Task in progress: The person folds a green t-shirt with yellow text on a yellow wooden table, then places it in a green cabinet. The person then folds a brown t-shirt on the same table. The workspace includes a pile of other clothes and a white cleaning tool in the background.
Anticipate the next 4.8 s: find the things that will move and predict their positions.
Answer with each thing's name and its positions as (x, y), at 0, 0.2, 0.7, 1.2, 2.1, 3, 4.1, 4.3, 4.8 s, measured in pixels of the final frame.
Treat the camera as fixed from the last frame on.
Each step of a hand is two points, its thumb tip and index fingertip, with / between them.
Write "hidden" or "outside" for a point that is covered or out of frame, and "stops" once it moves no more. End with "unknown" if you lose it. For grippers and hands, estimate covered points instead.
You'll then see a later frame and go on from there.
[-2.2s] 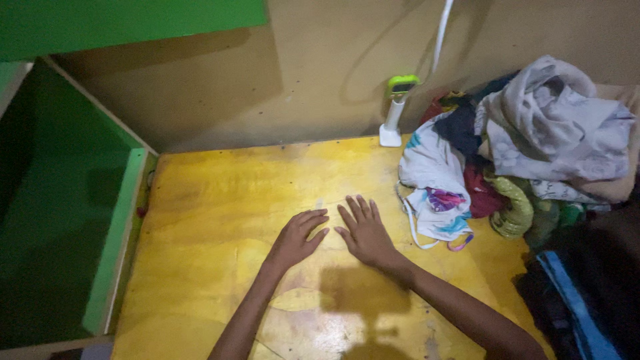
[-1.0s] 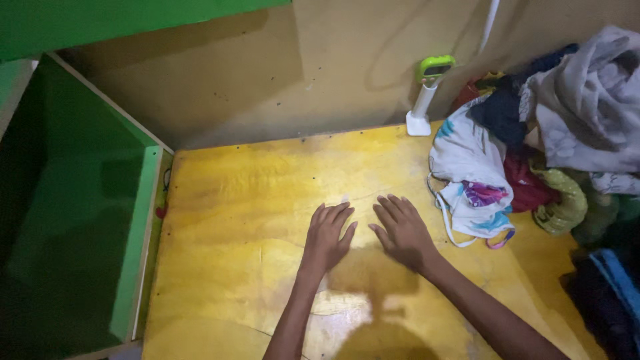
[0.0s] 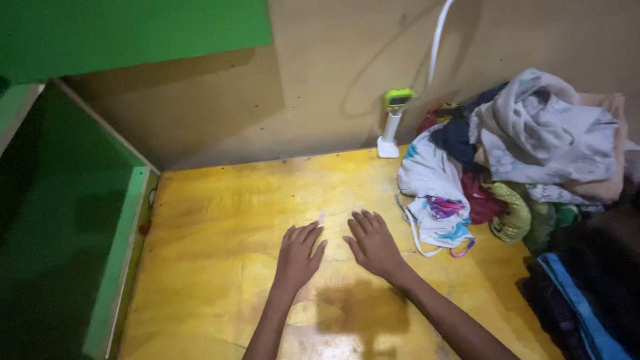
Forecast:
green t-shirt with yellow text and trim: hidden outside outside outside (388, 242) (355, 251) (332, 257) (335, 256) (345, 250)
left hand: (324, 245)/(321, 230) (315, 243)/(313, 232) (551, 223)/(558, 209) outside (311, 273)/(317, 245) (256, 266)/(258, 247) (226, 279)/(223, 268) (237, 292)/(243, 274) (250, 246)/(245, 246)
right hand: (348, 240)/(352, 222) (354, 248)/(356, 230) outside outside (324, 272)/(313, 247) (407, 258)/(400, 248) (405, 257)/(399, 248) (402, 254)/(399, 250) (436, 208)/(435, 201)

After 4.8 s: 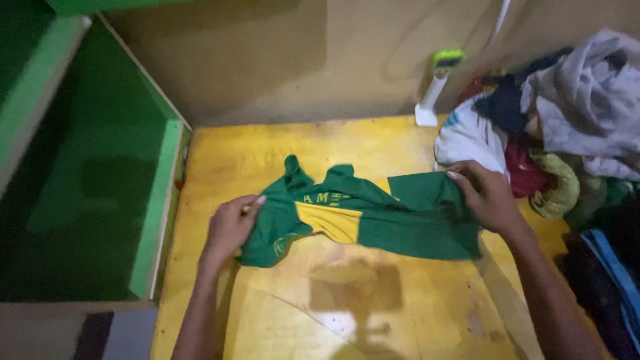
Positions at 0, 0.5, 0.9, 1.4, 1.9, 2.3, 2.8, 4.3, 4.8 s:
green t-shirt with yellow text and trim: (355, 215) (325, 180) (327, 176) (349, 189) (349, 224) (364, 253) (351, 226) (336, 218) (341, 209)
left hand: (264, 199)/(259, 199) (272, 186)/(263, 156) (227, 169)/(233, 154) (217, 287)/(226, 286) (275, 132)/(267, 140) (301, 219)/(287, 230) (307, 220)/(292, 203) (247, 141)/(218, 143) (264, 116)/(246, 94)
right hand: (453, 177)/(453, 170) (362, 202)/(371, 196) (442, 136)/(448, 134) (454, 218)/(449, 199) (386, 166)/(390, 148) (398, 201)/(401, 182) (391, 196)/(393, 178) (353, 189)/(358, 168) (365, 189)/(360, 168)

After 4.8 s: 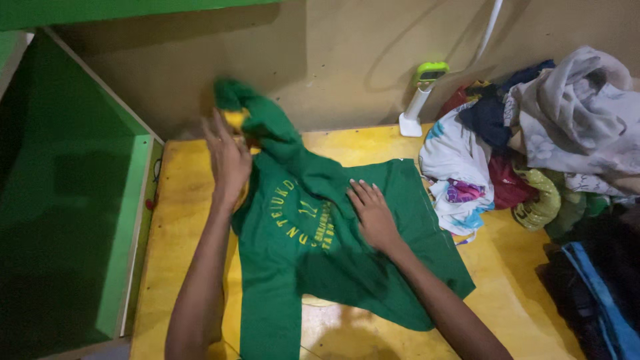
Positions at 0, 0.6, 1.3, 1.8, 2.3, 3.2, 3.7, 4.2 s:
green t-shirt with yellow text and trim: (330, 235) (332, 246) (328, 236) (305, 220) (304, 219) (315, 256) (312, 252) (311, 245)
left hand: (242, 139)/(221, 117) (270, 204)/(262, 185) (265, 204)/(264, 182) (231, 178)/(211, 167) (257, 161)/(240, 140) (222, 214)/(204, 193) (266, 187)/(251, 165) (258, 180)/(241, 159)
right hand: (354, 210)/(348, 189) (350, 210)/(347, 188) (357, 187)/(363, 164) (337, 161)/(341, 139) (341, 153)/(342, 135) (359, 192)/(363, 167) (351, 197)/(353, 173) (368, 176)/(372, 154)

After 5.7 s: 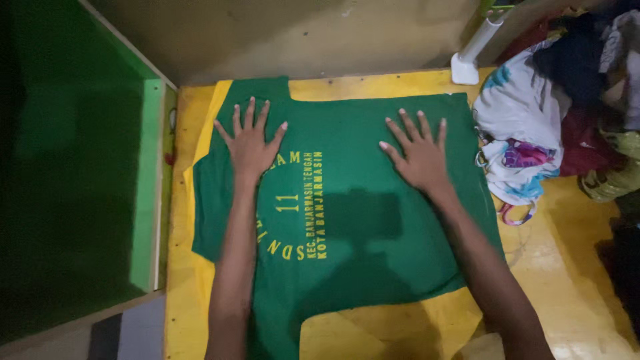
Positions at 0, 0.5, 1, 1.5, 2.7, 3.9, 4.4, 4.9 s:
green t-shirt with yellow text and trim: (337, 203) (324, 218) (316, 220) (332, 212) (306, 206) (311, 180) (321, 189) (311, 185)
left hand: (285, 129)/(265, 105) (239, 157)/(211, 137) (450, 156)/(453, 126) (434, 144)/(438, 133) (179, 262)/(172, 257) (203, 195)/(201, 177) (215, 213)/(210, 188) (275, 206)/(254, 188)
right hand: (384, 149)/(391, 121) (447, 185)/(453, 159) (468, 321)/(462, 289) (482, 331)/(487, 311) (460, 221)/(455, 212) (248, 273)/(249, 260) (325, 312)/(313, 287) (338, 314)/(314, 256)

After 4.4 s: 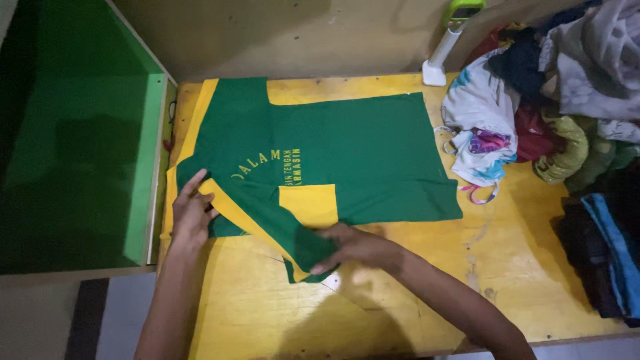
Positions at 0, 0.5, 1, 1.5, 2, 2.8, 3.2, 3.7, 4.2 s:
green t-shirt with yellow text and trim: (310, 168) (301, 161) (302, 163) (305, 165) (304, 162) (306, 158) (315, 200) (316, 211) (323, 210)
left hand: (210, 195)/(206, 172) (268, 181)/(248, 167) (259, 165)/(247, 175) (263, 172)/(252, 175) (255, 167)/(249, 172) (239, 190)/(230, 164) (247, 241)/(237, 210) (264, 134)/(248, 112) (266, 130)/(246, 112)
right hand: (315, 272)/(304, 254) (327, 271)/(305, 224) (375, 227)/(361, 174) (425, 202)/(417, 185) (419, 176)/(424, 164) (395, 181)/(394, 151) (412, 236)/(413, 200) (381, 144)/(386, 119) (386, 145)/(388, 121)

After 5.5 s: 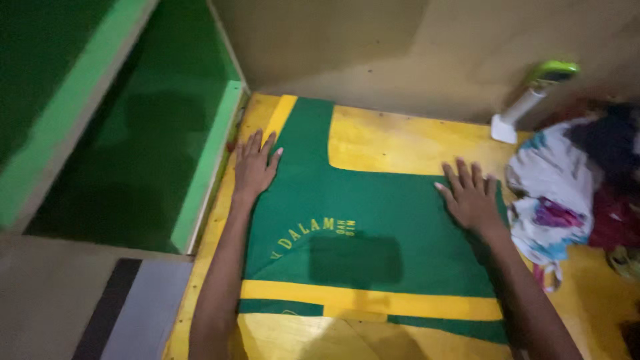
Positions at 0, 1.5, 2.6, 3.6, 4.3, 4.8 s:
left hand: (280, 152)/(270, 134) (294, 162)/(286, 142) (292, 157)/(283, 138) (389, 201)/(387, 175) (372, 180)/(371, 172) (363, 176)/(349, 171)
right hand: (437, 188)/(446, 163) (312, 163)/(310, 142) (474, 179)/(484, 159) (419, 206)/(424, 180) (444, 187)/(445, 181) (458, 188)/(461, 183)

